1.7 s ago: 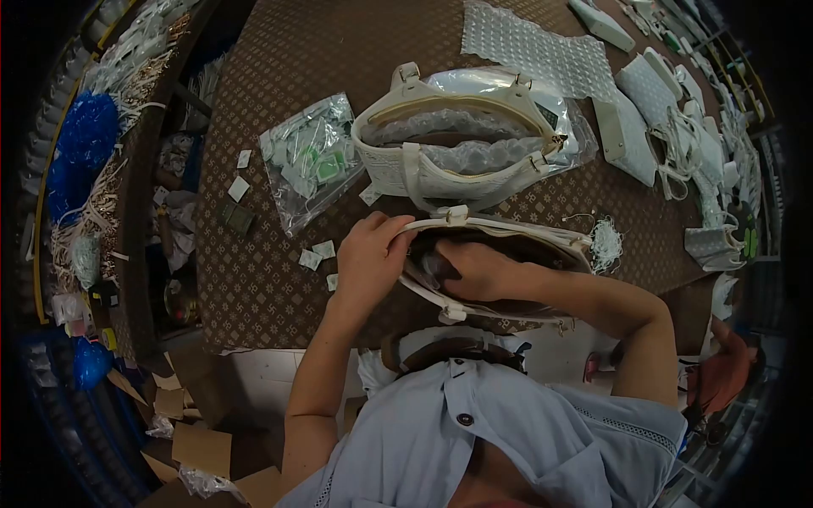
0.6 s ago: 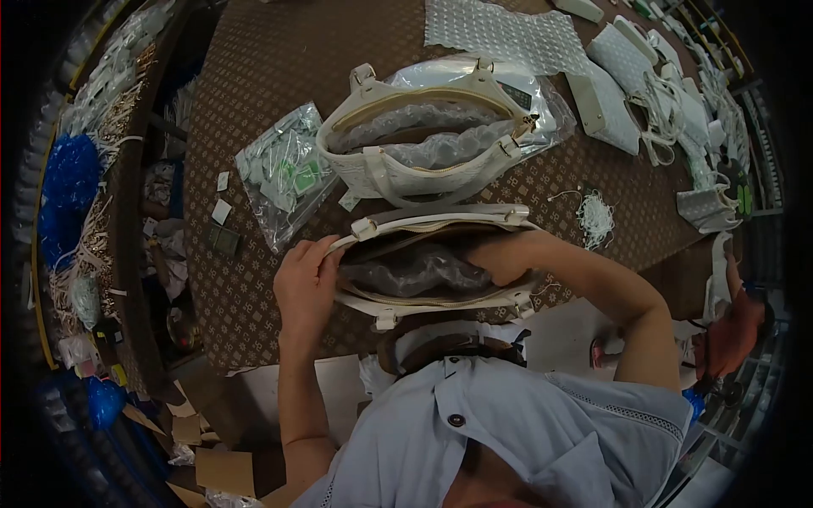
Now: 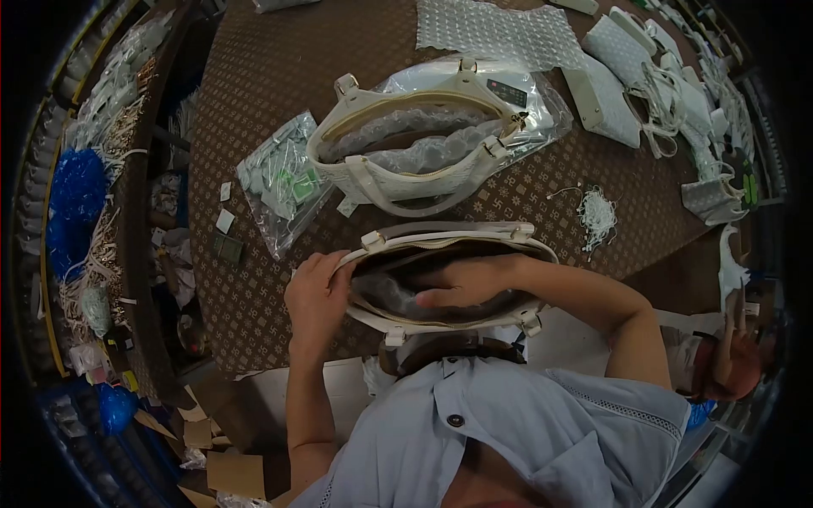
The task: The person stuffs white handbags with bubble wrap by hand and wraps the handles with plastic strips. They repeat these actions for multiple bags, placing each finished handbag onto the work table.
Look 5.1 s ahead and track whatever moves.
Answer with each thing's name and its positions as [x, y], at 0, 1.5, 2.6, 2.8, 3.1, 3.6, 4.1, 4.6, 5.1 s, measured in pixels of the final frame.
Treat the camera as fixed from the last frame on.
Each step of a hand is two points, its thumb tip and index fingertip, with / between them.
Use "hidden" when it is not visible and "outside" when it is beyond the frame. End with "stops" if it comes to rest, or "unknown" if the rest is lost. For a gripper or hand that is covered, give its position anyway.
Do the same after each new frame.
white handbag: [445, 279] [459, 251] [456, 284] [456, 284] [456, 284] [456, 284] [446, 302] [482, 308] [457, 302]
bubble wrap sheet: [413, 300] [461, 285] stops
bubble wrap sheet: [498, 30] [498, 30] [391, 117] [390, 121] [371, 13] [388, 25] [413, 183] [415, 184] [419, 199]
left hand: [349, 267]/[347, 255] [349, 282]/[348, 259] [268, 194]/[270, 165] [268, 193]/[265, 149] [341, 140]/[291, 52] [400, 308]/[407, 241] [423, 303]/[414, 261] [455, 334]/[435, 259] [416, 367]/[404, 318]
right hand: [420, 307]/[426, 299] [472, 68]/[473, 57] [555, 82]/[569, 64] [563, 85]/[558, 89] unknown

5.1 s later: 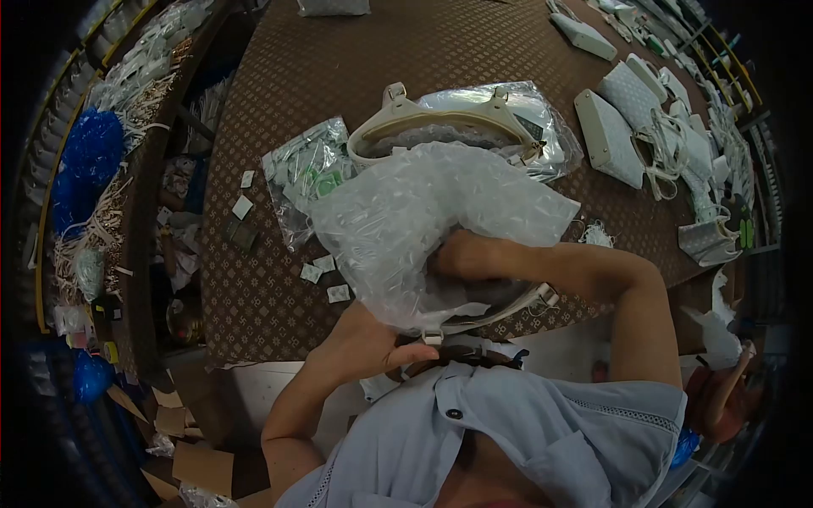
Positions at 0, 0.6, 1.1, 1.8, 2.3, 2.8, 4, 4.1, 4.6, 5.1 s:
white handbag: [470, 302] [465, 289] [471, 290] [466, 291] [479, 289] [482, 288] [481, 272] [483, 273] [484, 268] [490, 272]
bubble wrap sheet: [432, 216] [459, 207] [455, 212] [469, 219] [473, 230] [476, 231] [485, 269] [488, 268] [512, 241] [506, 251]
left hand: [432, 355]/[422, 310] [384, 249]/[367, 222] [405, 265]/[385, 209] [394, 267]/[390, 228] [403, 274]/[405, 234] [405, 267]/[408, 220] [409, 270]/[398, 237] [414, 272]/[404, 238] [410, 281]/[416, 242] [407, 274]/[416, 237]
right hand: [448, 270]/[443, 266] [458, 279]/[448, 269] [418, 274]/[410, 260] [398, 278]/[391, 273] [487, 270]/[488, 267] [470, 271]/[456, 257] [462, 308]/[446, 289] [466, 310]/[454, 289] [450, 272]/[438, 256] [416, 278]/[407, 268]

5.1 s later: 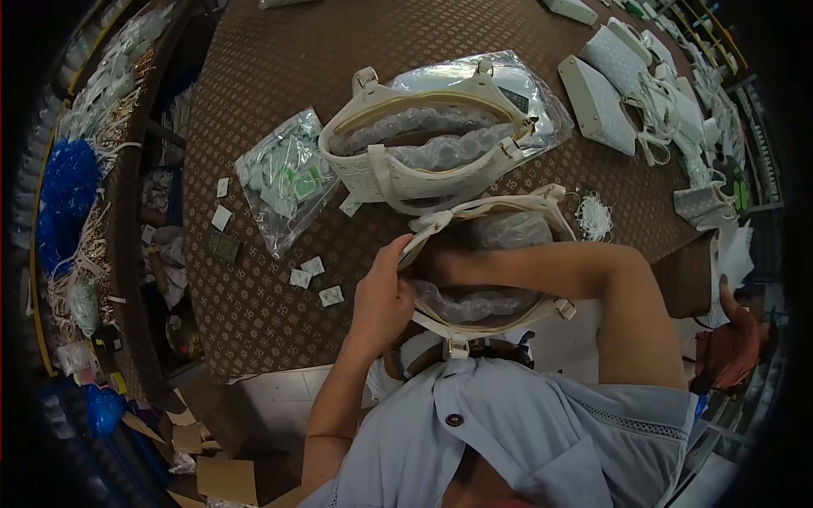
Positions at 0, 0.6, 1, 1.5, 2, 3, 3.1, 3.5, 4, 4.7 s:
white handbag: [488, 264] [452, 275] [450, 277] [460, 268] [464, 252] [463, 245] [447, 242] [452, 246] [445, 253] [445, 259]
bubble wrap sheet: [476, 305] [476, 305] [476, 305] [476, 305] [476, 305] [474, 275] [438, 276] [483, 261] stops
bubble wrap sheet: [502, 234] [451, 259] [433, 266] [433, 248] [457, 215] [465, 208] [441, 221] [441, 224] [425, 233] [422, 239]
left hand: [400, 278]/[405, 236] [348, 288]/[355, 250] [349, 287]/[355, 249] [360, 291]/[362, 255] [366, 274]/[370, 239] [358, 245]/[363, 224] [344, 251]/[350, 232] [349, 253]/[352, 230] [438, 280]/[425, 282] [419, 309]/[419, 292]
right hand: [410, 273]/[399, 263] [502, 266]/[487, 244] [483, 267]/[470, 256] [469, 234]/[457, 225] [436, 260]/[428, 253] [425, 271]/[426, 256] [473, 272]/[459, 254] [503, 252]/[502, 248] [457, 258]/[456, 254] [450, 248]/[452, 245]

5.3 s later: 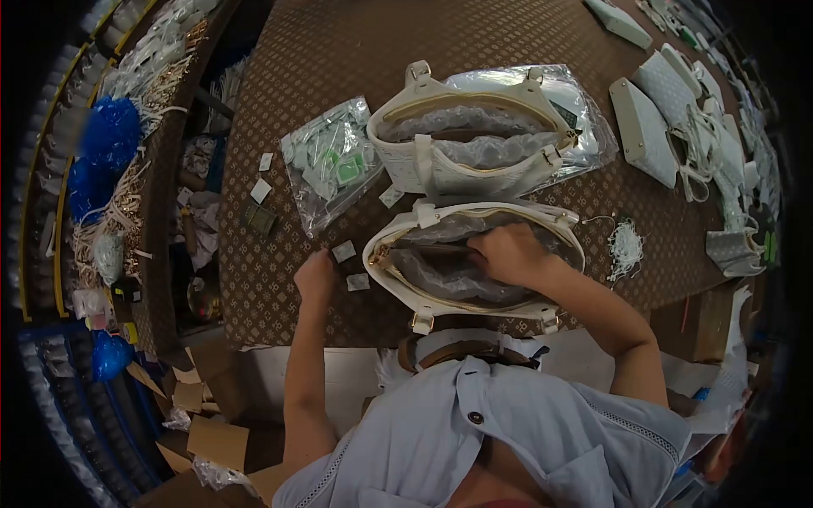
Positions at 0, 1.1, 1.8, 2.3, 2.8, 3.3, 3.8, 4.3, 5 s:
white handbag: [473, 264] [484, 259] [479, 225] [524, 267] [524, 303] [517, 255] [491, 237] [487, 258] [498, 236]
bubble wrap sheet: [457, 231] [491, 227] stops
left hand: [325, 260]/[321, 250] [462, 269]/[466, 255] [433, 301]/[449, 264] [479, 459]/[521, 399] [512, 473]/[523, 350] [513, 232]/[503, 220] [473, 264]/[465, 251] [466, 284]/[456, 275] [479, 294]/[479, 236]
right hand: [477, 259]/[482, 253] [496, 267]/[487, 264] [515, 307]/[520, 305] [645, 338]/[612, 346] [557, 285]/[557, 209] [561, 223]/[554, 211] [518, 234]/[519, 232] [492, 268]/[486, 262] [526, 238]/[508, 224]

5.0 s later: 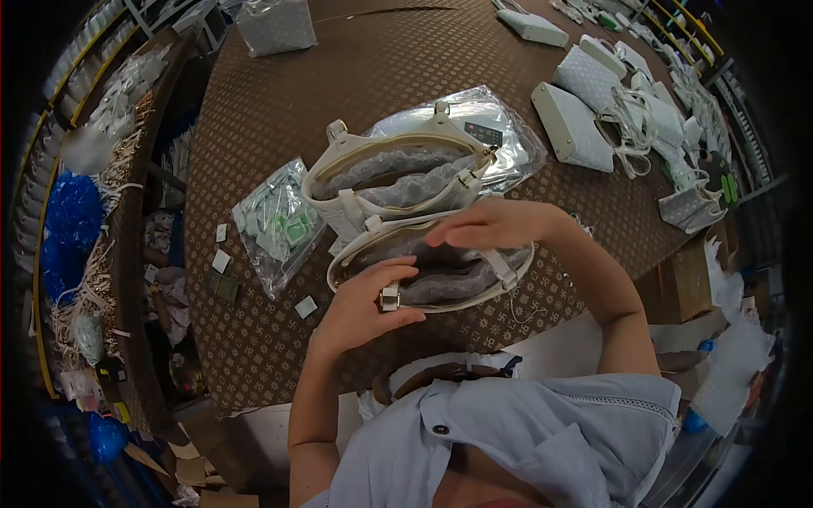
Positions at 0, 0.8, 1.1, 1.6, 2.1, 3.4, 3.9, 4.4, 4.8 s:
white handbag: [429, 264] [436, 300] [433, 329] [444, 373] [426, 382] [439, 334] stops
left hand: [423, 319]/[413, 268] [389, 358]/[382, 329] [340, 305]/[347, 298] [359, 247]/[271, 184] [361, 270]/[323, 208] [425, 370]/[424, 347] [430, 383]/[425, 365] [356, 371]/[366, 348] [370, 355]/[380, 338]
right hand: [454, 260]/[440, 251] [502, 259]/[498, 239] [490, 246]/[469, 258] [540, 331]/[507, 214] [536, 411]/[486, 315] [447, 330]/[451, 325] [448, 347]/[451, 341] [446, 361]/[444, 355] [420, 359]/[408, 347]

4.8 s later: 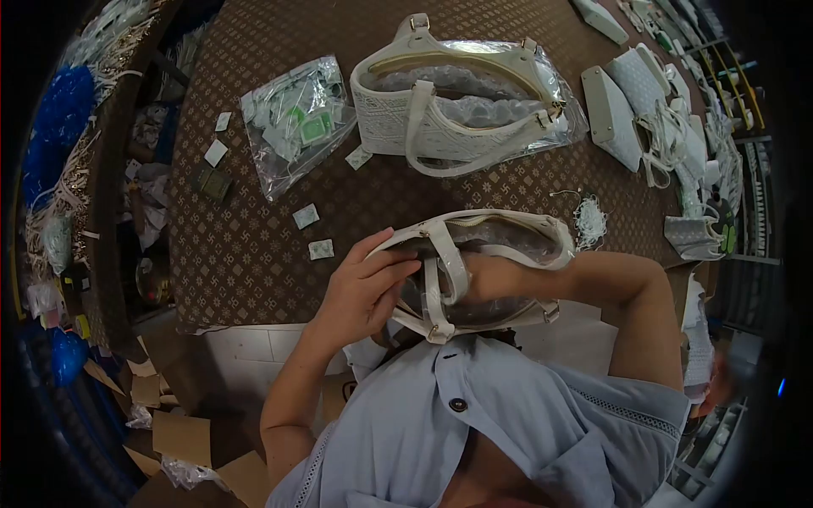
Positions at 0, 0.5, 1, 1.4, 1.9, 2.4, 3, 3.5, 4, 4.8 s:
white handbag: [470, 273] [477, 272] [485, 267] [484, 265] [491, 254] [499, 254] [503, 265] [495, 269] [492, 271] [500, 250]
left hand: [395, 283]/[414, 265] [403, 273]/[425, 255] [407, 264]/[427, 250] [422, 279]/[425, 247] [473, 325]/[441, 229] [492, 310]/[442, 221] [433, 318]/[438, 276] [446, 326]/[453, 283] [452, 325]/[463, 270] [435, 308]/[438, 234]
right hand: [440, 298]/[425, 282] [471, 313]/[467, 312] [535, 290]/[522, 273] [524, 274]/[511, 262] [562, 281]/[556, 272] [478, 280]/[477, 268] [571, 249]/[569, 217] [565, 319]/[564, 283] [540, 344]/[507, 269] [547, 309]/[540, 257]

